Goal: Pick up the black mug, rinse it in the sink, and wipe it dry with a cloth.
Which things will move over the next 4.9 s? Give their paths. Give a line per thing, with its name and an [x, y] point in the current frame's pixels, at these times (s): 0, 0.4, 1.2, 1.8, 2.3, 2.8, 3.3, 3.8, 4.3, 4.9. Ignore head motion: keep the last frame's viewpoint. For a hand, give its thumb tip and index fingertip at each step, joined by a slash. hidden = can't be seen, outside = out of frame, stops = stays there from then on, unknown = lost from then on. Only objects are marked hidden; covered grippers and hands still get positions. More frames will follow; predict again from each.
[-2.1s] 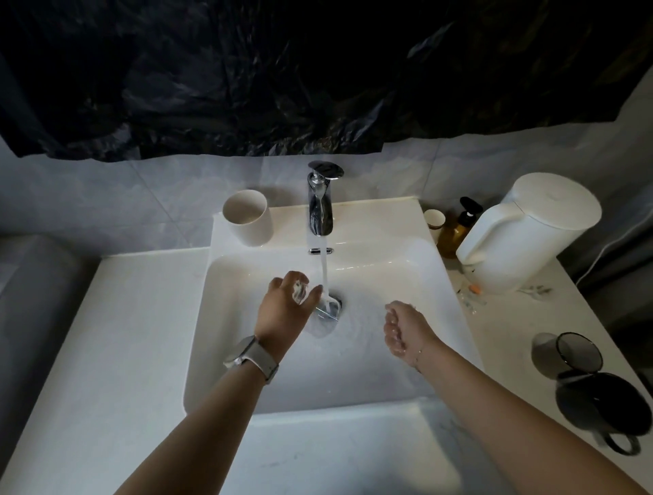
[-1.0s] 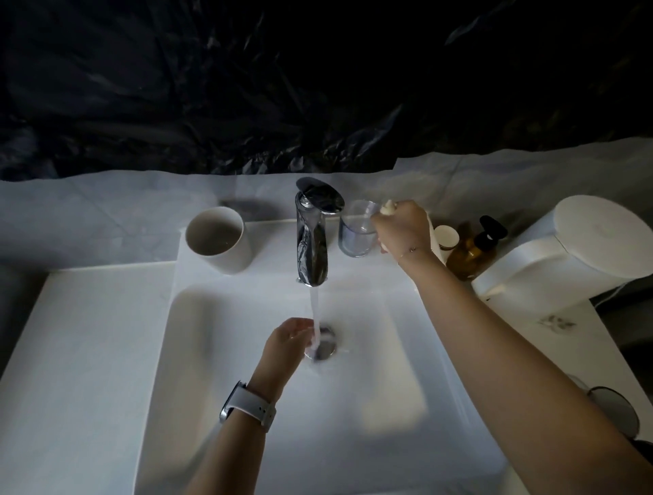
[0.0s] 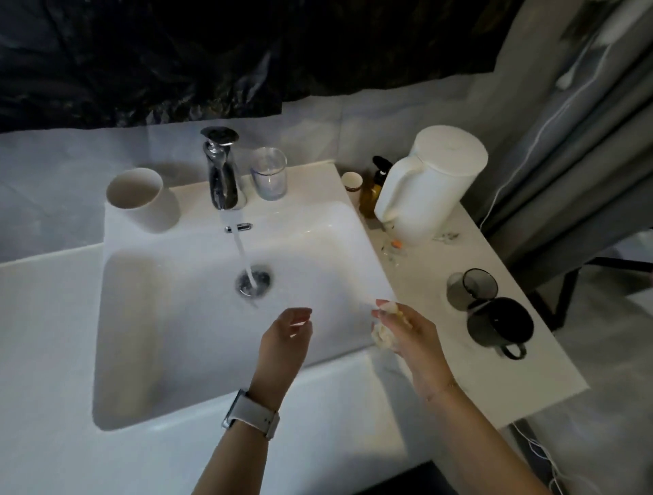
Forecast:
black mug: [500, 325] [500, 325] [493, 325] [496, 330] [427, 331] [314, 297] [242, 266] [254, 256] [247, 255] [253, 261]
small cream cloth: [387, 327] [504, 314] [584, 305] [574, 306] [479, 321] [392, 296] [291, 276] [270, 258] [261, 251] [290, 246]
left hand: [305, 322]/[313, 311] [428, 325]/[437, 311] [523, 350]/[521, 352] [510, 358]/[535, 364] [413, 358]/[438, 379] [299, 326]/[319, 347] [210, 275]/[214, 295] [218, 258]/[222, 277] [216, 253]/[241, 254] [232, 242]/[255, 246]
right hand: [378, 312]/[373, 305] [494, 315]/[489, 315] [569, 299]/[567, 293] [560, 303]/[556, 303] [472, 314]/[461, 323] [383, 290]/[373, 286] [273, 273]/[272, 253] [240, 278]/[248, 225] [225, 269]/[242, 216] [260, 256]/[270, 216]

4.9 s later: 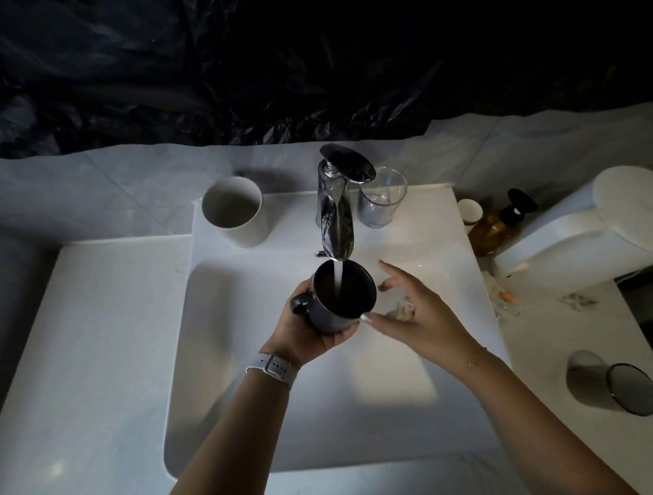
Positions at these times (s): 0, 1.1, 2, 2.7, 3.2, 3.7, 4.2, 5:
black mug: [340, 296] [317, 309] [331, 305] [304, 312] [292, 315] [299, 313] [308, 305] [321, 299]
small cream cloth: [402, 310] [415, 353] [361, 287] [326, 285] [326, 287] [363, 287] [327, 299] [342, 293]
left hand: [327, 281]/[348, 285] [302, 273]/[307, 282] [323, 295]/[342, 292] [287, 296]/[305, 297] [271, 300]/[289, 302] [275, 297]/[291, 303] [286, 287]/[303, 294] [305, 272]/[325, 280]
right hand: [365, 317]/[379, 261] [411, 324]/[403, 320] [373, 278]/[364, 270] [325, 270]/[339, 282] [348, 262]/[347, 268] [380, 241]/[386, 268] [334, 275]/[336, 295] [330, 310]/[333, 307]

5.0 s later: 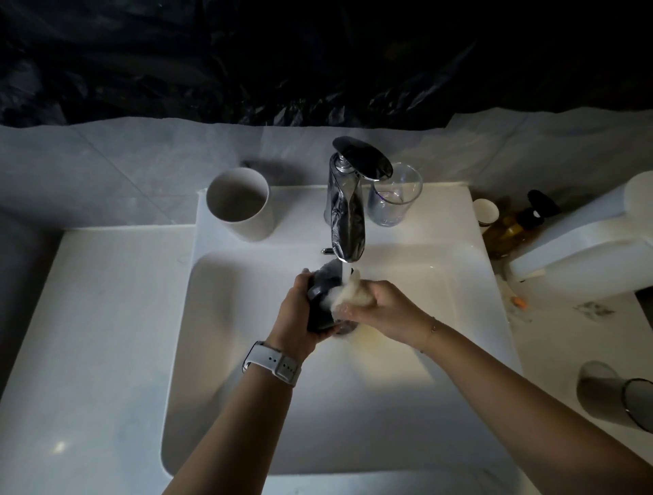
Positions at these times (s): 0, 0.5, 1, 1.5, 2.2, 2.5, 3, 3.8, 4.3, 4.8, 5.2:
black mug: [326, 298] [333, 299] [326, 300] [329, 306] [329, 302] [335, 304] [335, 306] [316, 302] [313, 303] [325, 305] [343, 300]
small cream cloth: [349, 294] [349, 278] [347, 303] [348, 303] [355, 284] [357, 271] [353, 273] [335, 297] [327, 293] [373, 284] [400, 283]
left hand: [311, 270]/[332, 279] [315, 269]/[322, 274] [308, 276]/[337, 293] [305, 275]/[328, 286] [310, 268]/[319, 277] [323, 276]/[331, 280] [323, 271]/[325, 282] [304, 269]/[327, 282] [296, 276]/[324, 283] [304, 287]/[326, 291] [329, 289]/[349, 291]
right hand: [335, 311]/[339, 308] [330, 278]/[326, 281] [327, 326]/[331, 317] [324, 330]/[322, 318] [318, 295]/[313, 292] [333, 274]/[331, 280] [330, 278]/[327, 284] [307, 316]/[316, 314] [305, 315]/[316, 316] [359, 283]/[363, 281] [406, 277]/[390, 272]

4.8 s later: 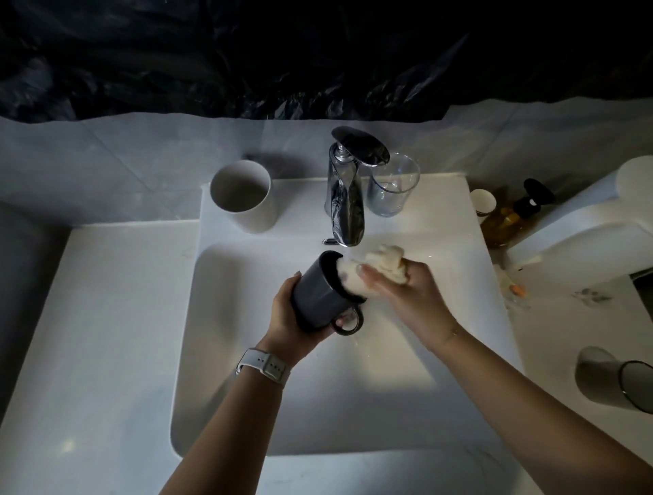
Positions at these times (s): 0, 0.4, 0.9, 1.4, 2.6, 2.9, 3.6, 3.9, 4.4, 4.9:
black mug: [326, 293] [345, 288] [334, 296] [336, 297] [341, 299] [332, 299] [347, 307] [347, 292] [341, 282] [324, 283]
small cream cloth: [373, 268] [400, 269] [381, 273] [364, 277] [360, 261] [348, 266] [372, 271] [382, 275] [375, 303] [385, 317]
left hand: [306, 276]/[328, 280] [330, 278]/[350, 280] [323, 275]/[343, 283] [316, 274]/[337, 281] [325, 269]/[343, 283] [316, 273]/[334, 283] [334, 273]/[351, 289] [327, 258]/[349, 270] [319, 302]/[334, 309] [315, 301]/[328, 317]
right hand: [360, 269]/[364, 266] [405, 262]/[389, 258] [350, 280]/[346, 282] [354, 270]/[359, 271] [354, 261]/[360, 271] [351, 273]/[351, 278] [369, 283]/[370, 288] [375, 298]/[380, 311] [362, 298]/[359, 322] [374, 317]/[365, 310]

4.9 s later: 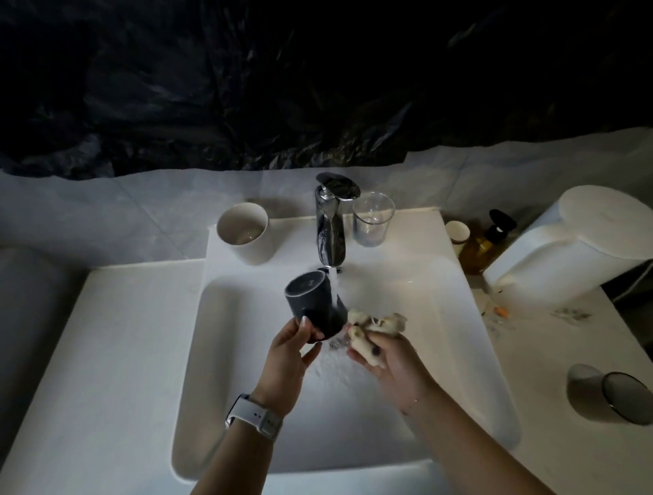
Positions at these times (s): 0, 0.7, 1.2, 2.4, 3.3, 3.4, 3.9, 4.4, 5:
black mug: [315, 303] [328, 302] [334, 321] [329, 318] [326, 308] [332, 308] [335, 302] [325, 326] [331, 316]
small cream cloth: [371, 333] [343, 279] [345, 282] [339, 313] [357, 294] [355, 283] [360, 339] [370, 328] [347, 283]
left hand: [308, 320]/[319, 333] [317, 305]/[318, 321] [316, 311]/[311, 330] [318, 331]/[311, 332] [306, 326]/[294, 327] [311, 327]/[296, 328] [313, 329]/[318, 327] [340, 320]/[340, 300] [337, 287]/[343, 304]
right hand: [361, 333]/[353, 326] [349, 287]/[339, 273] [346, 292]/[342, 285] [348, 332]/[334, 315] [359, 305]/[354, 287] [358, 288]/[349, 280] [358, 316]/[351, 314] [347, 325]/[344, 333] [344, 298]/[348, 273]

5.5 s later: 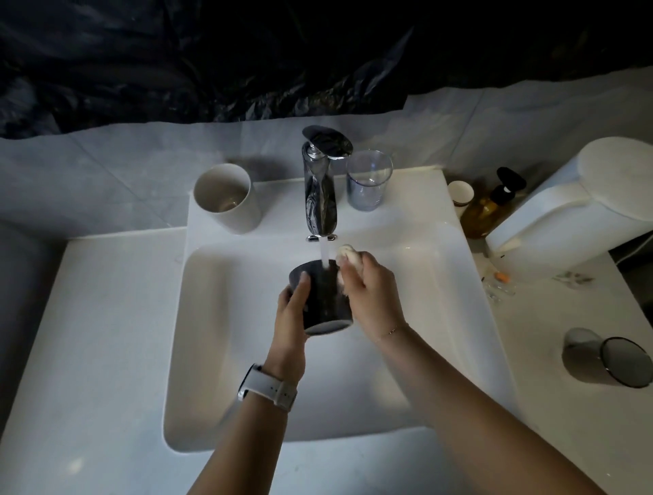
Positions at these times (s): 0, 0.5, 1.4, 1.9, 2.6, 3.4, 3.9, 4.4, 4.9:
black mug: [321, 297] [323, 298] [325, 282] [317, 280] [310, 283] [304, 301] [307, 297] [316, 287] [307, 291]
small cream cloth: [349, 258] [363, 283] [368, 297] [380, 281] [355, 263] [339, 265] [322, 286] [334, 268] [329, 270]
left hand: [311, 270]/[317, 278] [329, 276]/[323, 279] [314, 254]/[329, 274] [304, 269]/[325, 274] [296, 270]/[313, 273] [283, 286]/[302, 293] [292, 280]/[310, 285] [292, 267]/[312, 274] [287, 267]/[306, 275]
right hand: [343, 256]/[347, 262] [358, 275]/[356, 292] [352, 262]/[351, 284] [382, 259]/[365, 273] [344, 231]/[352, 252] [332, 240]/[333, 236] [318, 272]/[317, 268] [330, 278]/[329, 294] [329, 294]/[341, 312]

